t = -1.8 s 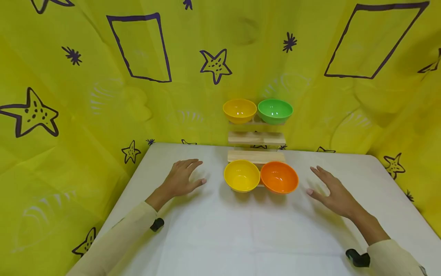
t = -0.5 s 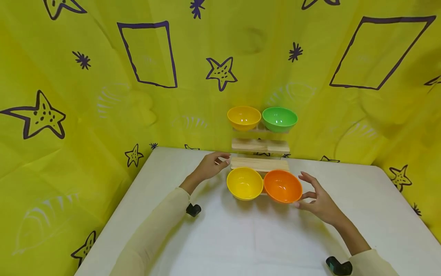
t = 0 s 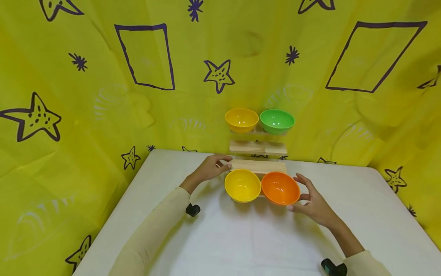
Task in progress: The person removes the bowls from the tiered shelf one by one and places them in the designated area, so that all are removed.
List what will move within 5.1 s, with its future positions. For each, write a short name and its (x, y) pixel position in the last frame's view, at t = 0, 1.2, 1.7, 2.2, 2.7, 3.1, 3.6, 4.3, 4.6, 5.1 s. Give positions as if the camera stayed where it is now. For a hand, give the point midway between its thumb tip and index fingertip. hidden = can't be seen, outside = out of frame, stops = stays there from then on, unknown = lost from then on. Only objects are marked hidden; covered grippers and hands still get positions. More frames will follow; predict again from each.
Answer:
orange plastic bowl: (280, 189) (281, 189) (281, 189) (283, 190) (285, 192) (288, 192) (292, 195) (287, 212) (281, 220) (270, 230)
right hand: (295, 189) (289, 190) (288, 190) (291, 191) (293, 194) (297, 195) (300, 197) (295, 211) (290, 219) (280, 228)

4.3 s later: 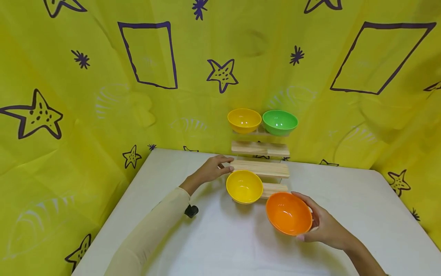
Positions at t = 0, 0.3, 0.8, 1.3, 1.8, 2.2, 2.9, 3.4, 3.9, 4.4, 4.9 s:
orange plastic bowl: (289, 214) (283, 222) (272, 232) (257, 236) (245, 237) (236, 237) (227, 233) (220, 233) (215, 231) stops
right hand: (298, 213) (293, 221) (282, 230) (267, 233) (255, 234) (245, 233) (235, 230) (227, 230) (223, 228) stops

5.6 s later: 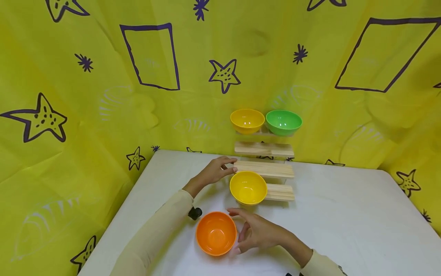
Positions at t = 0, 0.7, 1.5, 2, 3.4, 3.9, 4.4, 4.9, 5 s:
yellow plastic bowl: (248, 188) (248, 188) (248, 188) (248, 188) (248, 187) (248, 189) (253, 190) (258, 192) (259, 192)
right hand: (234, 229) (264, 219) (277, 190) (264, 188) (254, 189) (255, 190) (259, 191) (264, 192) (265, 193)

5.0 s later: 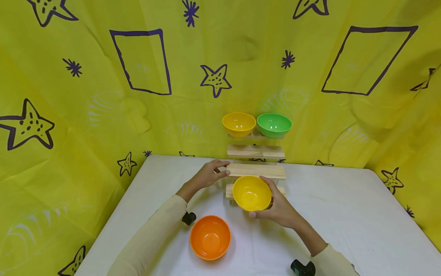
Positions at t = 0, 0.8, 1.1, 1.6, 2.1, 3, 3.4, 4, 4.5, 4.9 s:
yellow plastic bowl: (252, 194) (257, 196) (259, 198) (261, 203) (261, 210) (260, 219) (258, 225) (254, 233) stops
right hand: (258, 195) (262, 197) (265, 199) (268, 204) (269, 210) (268, 219) (266, 225) (262, 232) stops

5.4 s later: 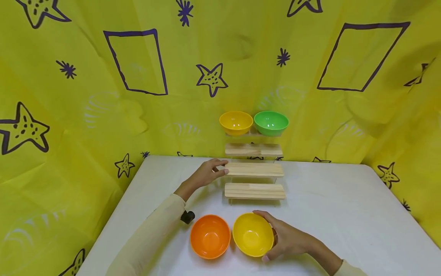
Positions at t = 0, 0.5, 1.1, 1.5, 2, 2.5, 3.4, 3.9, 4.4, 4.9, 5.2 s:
right hand: (261, 234) (261, 234) (265, 230) (281, 209) (294, 175) (296, 150) (291, 127) (285, 123) (282, 120) stops

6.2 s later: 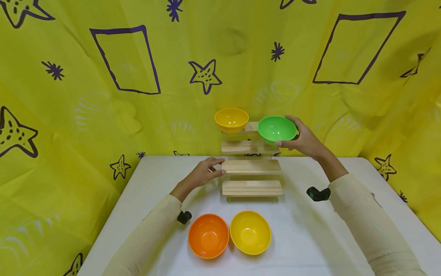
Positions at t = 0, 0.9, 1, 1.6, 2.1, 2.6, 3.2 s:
green plastic bowl: (277, 130) (285, 147) (286, 150) (290, 166) (291, 179) (292, 191) (292, 204)
right hand: (286, 128) (294, 146) (296, 150) (298, 167) (299, 179) (300, 192) (301, 204)

